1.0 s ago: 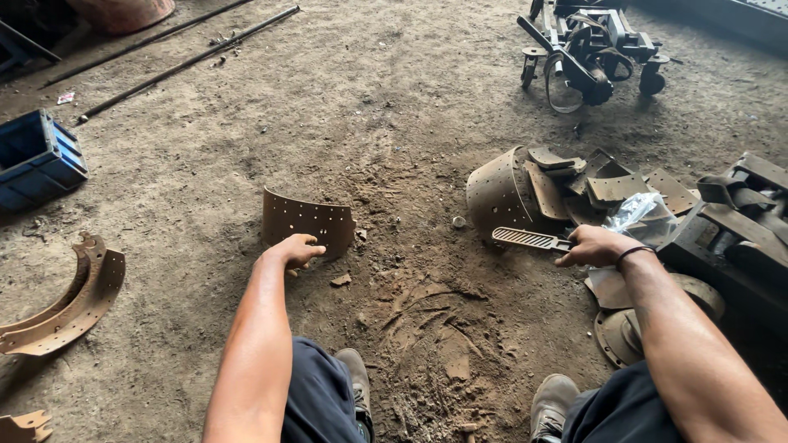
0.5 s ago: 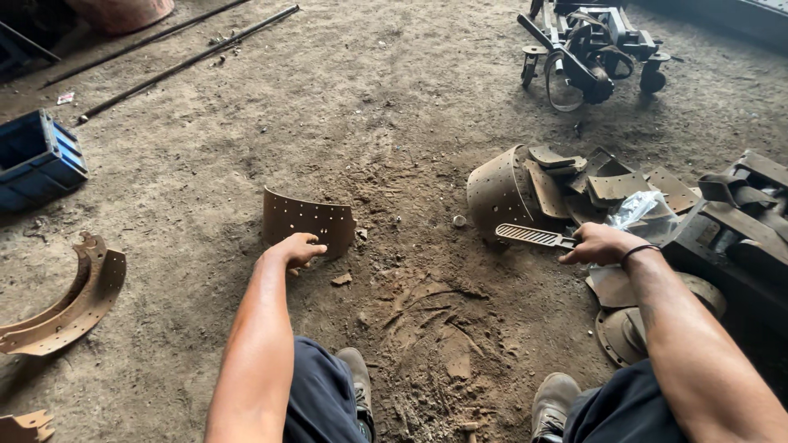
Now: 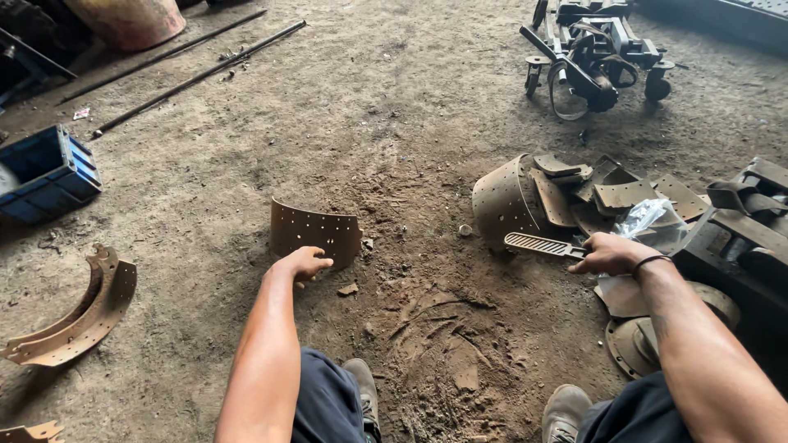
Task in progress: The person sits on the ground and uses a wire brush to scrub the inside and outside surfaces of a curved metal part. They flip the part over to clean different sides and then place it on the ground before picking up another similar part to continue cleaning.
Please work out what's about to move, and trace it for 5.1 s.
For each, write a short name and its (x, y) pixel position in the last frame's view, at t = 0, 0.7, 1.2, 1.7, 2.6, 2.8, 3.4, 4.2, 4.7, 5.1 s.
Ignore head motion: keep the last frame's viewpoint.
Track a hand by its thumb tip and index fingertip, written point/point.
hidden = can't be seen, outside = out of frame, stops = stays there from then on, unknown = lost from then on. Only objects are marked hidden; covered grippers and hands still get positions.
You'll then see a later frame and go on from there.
wire brush: (549, 246) (548, 239) (560, 245) (575, 253) (641, 324) (627, 315) (637, 306) (604, 300) (595, 300) (597, 303)
dusty curved metal brake shoe: (505, 206) (505, 206) (505, 206) (505, 206) (481, 192) (453, 251) (433, 338) (431, 353) stops
left hand: (332, 264)/(323, 253) (326, 261)/(320, 255) (327, 259)/(320, 248) (393, 259)/(390, 247) (479, 228)/(481, 229) (447, 297)/(445, 296) (435, 387)/(435, 366) (427, 356)/(412, 319) (426, 368)/(408, 353) (422, 369)/(401, 352)
right hand: (571, 273)/(588, 268) (571, 268)/(585, 270) (578, 270)/(596, 273) (599, 282)/(610, 278) (688, 358)/(690, 332) (675, 349)/(675, 331) (669, 343)/(683, 329) (639, 333)/(647, 318) (625, 330)/(640, 315) (624, 332)/(645, 321)

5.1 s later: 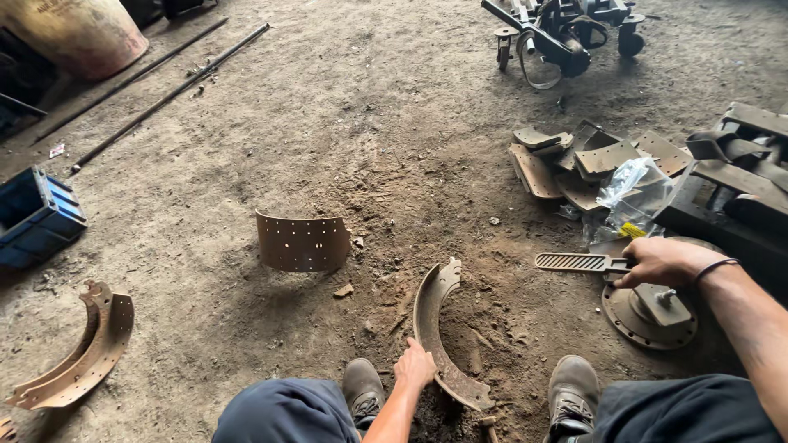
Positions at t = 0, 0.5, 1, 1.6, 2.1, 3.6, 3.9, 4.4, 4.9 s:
wire brush: (587, 263) (584, 264) (615, 270) (613, 275) (461, 288) (495, 283) (487, 322) (491, 328) (470, 321)
dusty curved metal brake shoe: (431, 336) (431, 337) (451, 331) (451, 336) (440, 340) (441, 329) (445, 342) (426, 345) (402, 323)
left hand: (430, 353)/(407, 341) (427, 347)/(410, 338) (464, 343)/(438, 308) (450, 338)/(422, 324) (439, 339)/(434, 340) (436, 302)/(420, 297) (460, 363)/(414, 324) (464, 349)/(411, 336) (435, 337)/(399, 335)
right hand: (616, 288)/(635, 274) (616, 289)/(634, 276) (649, 298)/(668, 290) (640, 305)/(653, 294) (468, 315)/(478, 327) (474, 314)/(471, 324) (478, 353)/(484, 364) (497, 356)/(515, 338) (481, 335)/(477, 323)

